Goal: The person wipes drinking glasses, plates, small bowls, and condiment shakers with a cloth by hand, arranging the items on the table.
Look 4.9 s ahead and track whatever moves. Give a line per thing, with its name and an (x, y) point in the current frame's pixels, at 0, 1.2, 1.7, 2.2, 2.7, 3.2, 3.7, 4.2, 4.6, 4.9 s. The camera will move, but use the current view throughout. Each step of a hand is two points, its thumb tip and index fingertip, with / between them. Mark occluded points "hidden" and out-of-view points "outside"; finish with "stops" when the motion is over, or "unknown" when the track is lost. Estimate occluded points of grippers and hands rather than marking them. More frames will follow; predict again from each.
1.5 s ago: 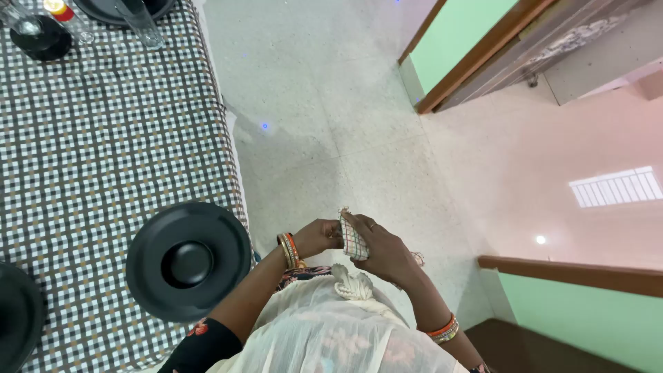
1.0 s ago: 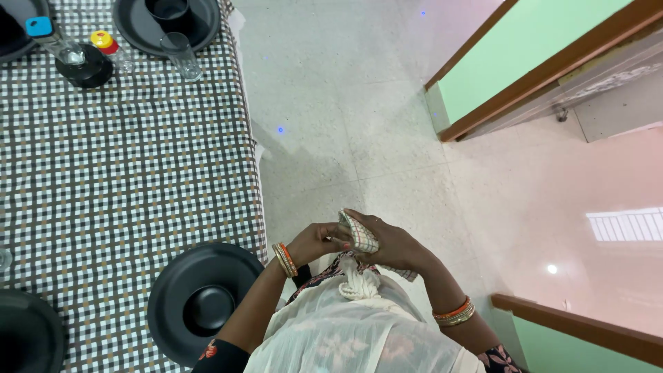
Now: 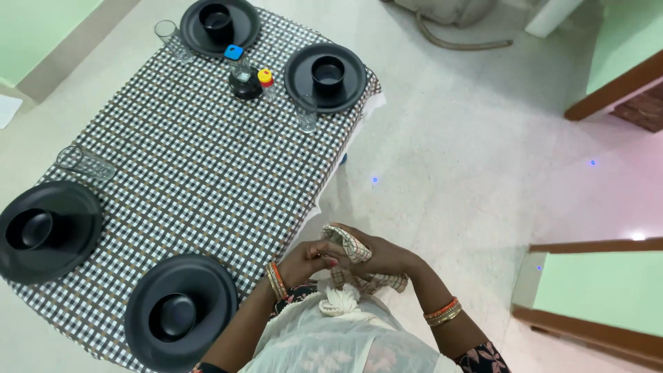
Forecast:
checkered cloth: (353, 247) (318, 201) (292, 143) (268, 189) (266, 202) (270, 202) (260, 205) (261, 201) (267, 207) (266, 214)
clear drinking glass: (337, 257) (282, 170) (253, 163) (252, 188) (252, 200) (252, 201) (251, 204) (250, 207) (250, 209) (251, 215)
left hand: (334, 263)/(343, 257) (290, 176)/(266, 147) (256, 178)/(242, 155) (258, 200)/(254, 173) (252, 213)/(252, 188) (252, 209)/(249, 187) (244, 209)/(236, 186) (247, 210)/(239, 184) (257, 225)/(249, 195) (257, 230)/(254, 204)
right hand: (345, 271)/(330, 220) (307, 173)/(296, 182) (295, 139)/(293, 139) (270, 207)/(266, 189) (272, 218)/(273, 206) (270, 216)/(266, 205) (255, 210)/(252, 209) (255, 208)/(250, 206) (272, 219)/(269, 210) (281, 226)/(268, 210)

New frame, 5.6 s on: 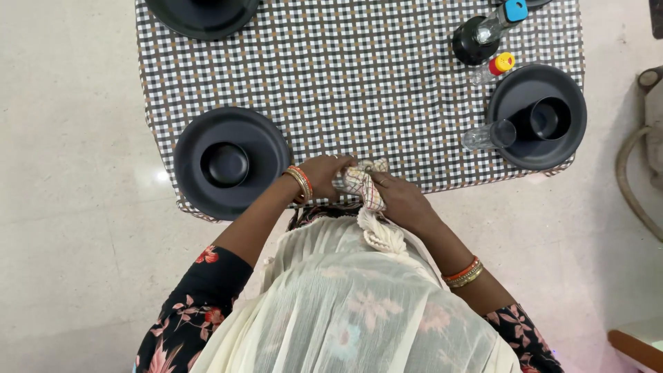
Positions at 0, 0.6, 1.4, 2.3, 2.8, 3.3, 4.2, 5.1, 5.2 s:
checkered cloth: (366, 183) (425, 187) (417, 185) (409, 188) (431, 190) (496, 224) (557, 196) (540, 138) (537, 144)
clear drinking glass: (344, 179) (302, 152) (301, 171) stops
clear drinking glass: (489, 136) (489, 136) (489, 136) (489, 136) (489, 136) (489, 136) (488, 125) (517, 139) (512, 148)
left hand: (337, 201)/(352, 167) (319, 173)/(297, 133) (318, 187)/(302, 154) (331, 193)/(301, 139) (387, 196)/(382, 145) (468, 197)/(474, 160) (497, 140)/(493, 132) (516, 143)/(518, 144) (515, 151)/(515, 148)
right hand: (370, 200)/(367, 178) (420, 185)/(430, 177) (413, 186)/(426, 181) (410, 199)/(420, 180) (427, 209)/(438, 179) (519, 222)/(517, 216) (565, 197)/(566, 189) (537, 164)/(531, 124) (532, 172)/(540, 123)

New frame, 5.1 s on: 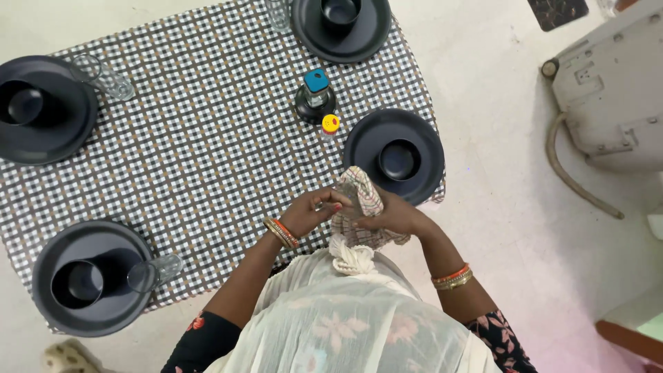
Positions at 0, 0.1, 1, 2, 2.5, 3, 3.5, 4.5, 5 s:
checkered cloth: (362, 197) (363, 202) (373, 207) (346, 220) (351, 210) (360, 206) (364, 207) (358, 205) (355, 216)
clear drinking glass: (346, 200) (348, 207) (361, 222) (345, 219) (337, 218) (344, 216) (345, 220) (342, 218) hidden
left hand: (341, 207)/(347, 205) (347, 212)/(352, 206) (364, 230)/(372, 218) (340, 229)/(348, 218) (343, 226)/(348, 214) (346, 227)/(354, 212) (345, 227)/(351, 216) (345, 229)/(354, 221) (344, 225)/(346, 223)
right hand: (358, 226)/(356, 182) (365, 230)/(361, 182) (387, 247)/(371, 191) (353, 249)/(334, 197) (360, 241)/(345, 190) (363, 240)/(354, 189) (359, 242)/(347, 191) (358, 240)/(353, 182) (355, 245)/(343, 192)

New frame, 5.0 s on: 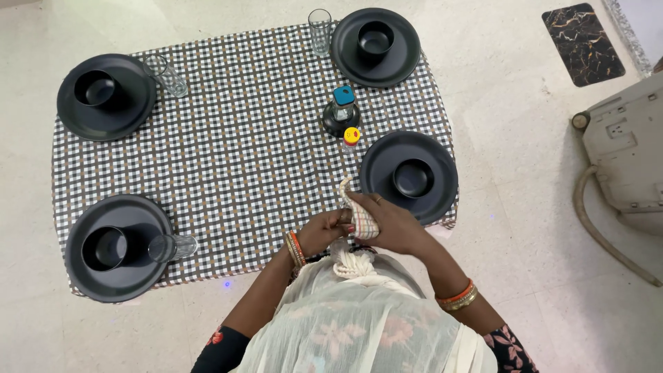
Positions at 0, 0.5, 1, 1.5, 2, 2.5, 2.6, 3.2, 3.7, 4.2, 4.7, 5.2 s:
checkered cloth: (360, 217) (355, 218) (358, 221) (357, 221) (372, 218) (377, 220) (378, 219) (375, 221) (372, 225) (358, 193) (353, 207) (359, 207)
clear drinking glass: hidden hidden hidden hidden (350, 223) (365, 230) (366, 224) (352, 194) (348, 193) (340, 195) (338, 202) hidden
left hand: (350, 228)/(352, 227) (348, 228)/(354, 226) (348, 231)/(357, 226) (345, 226)/(351, 224) (342, 228)/(350, 221) (348, 235)/(362, 225) (348, 229)/(357, 220) (368, 218)/(336, 161) (367, 208)/(346, 171) (351, 205)/(337, 174) (347, 217)/(341, 182) (343, 213)/(351, 181)
right hand: (357, 244)/(352, 193) (356, 249)/(343, 196) (358, 254)/(344, 199) (355, 253)/(341, 202) (363, 247)/(362, 203) (375, 225)/(364, 209) (375, 217)/(363, 208) (384, 190)/(364, 188) (380, 204)/(368, 203) (360, 214)/(361, 178) (359, 235)/(351, 198) (351, 213)/(353, 210)

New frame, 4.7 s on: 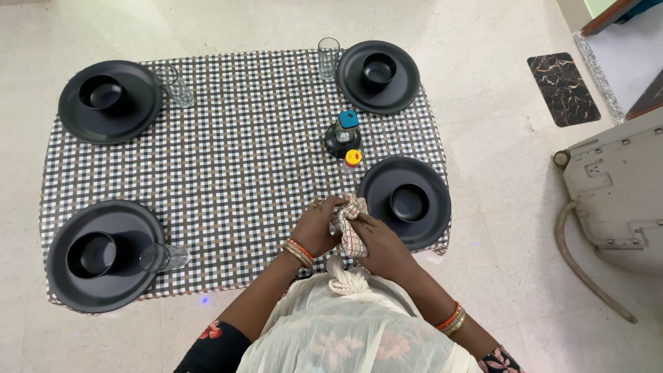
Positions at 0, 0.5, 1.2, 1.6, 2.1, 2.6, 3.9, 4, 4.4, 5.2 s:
checkered cloth: (352, 227) (357, 227) (348, 232) (341, 234) (345, 230) (356, 229) (354, 236) (351, 240) (356, 238) (360, 237)
left hand: (345, 236)/(342, 201) (342, 232)/(352, 201) (333, 235)/(347, 212) (324, 230)/(341, 208) (327, 221)/(343, 202) (337, 228)/(348, 207) (340, 237)/(349, 214) (341, 241)/(349, 218) (341, 237)/(353, 215) (345, 241)/(358, 213)
right hand: (357, 255)/(351, 218) (350, 232)/(351, 229) (338, 236)/(344, 235) (335, 251)/(343, 234) (343, 231)/(338, 230) (350, 236)/(347, 229) (350, 253)/(353, 237) (350, 263)/(347, 243) (353, 254)/(354, 237) (357, 251)/(357, 238)

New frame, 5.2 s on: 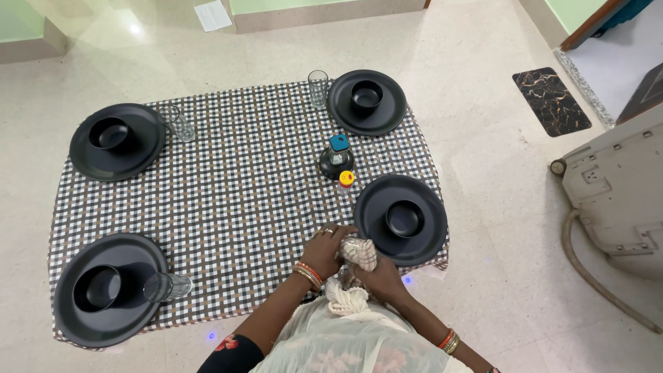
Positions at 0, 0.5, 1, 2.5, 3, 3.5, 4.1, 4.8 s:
checkered cloth: (358, 254) (360, 255) (357, 260) (356, 262) (360, 262) (372, 243) (367, 269) (430, 263)
left hand: (344, 259)/(354, 231) (343, 258)/(359, 234) (347, 269)/(356, 240) (346, 272)/(357, 244) (354, 275)/(360, 239) (359, 244)/(342, 215) (368, 254)/(346, 220) (362, 252)/(346, 218)
right hand: (356, 269)/(355, 255) (357, 272)/(359, 257) (354, 278)/(357, 263) (354, 280)/(351, 261) (366, 280)/(362, 257) (365, 252)/(360, 240) (370, 250)/(363, 248) (442, 270)/(436, 255)

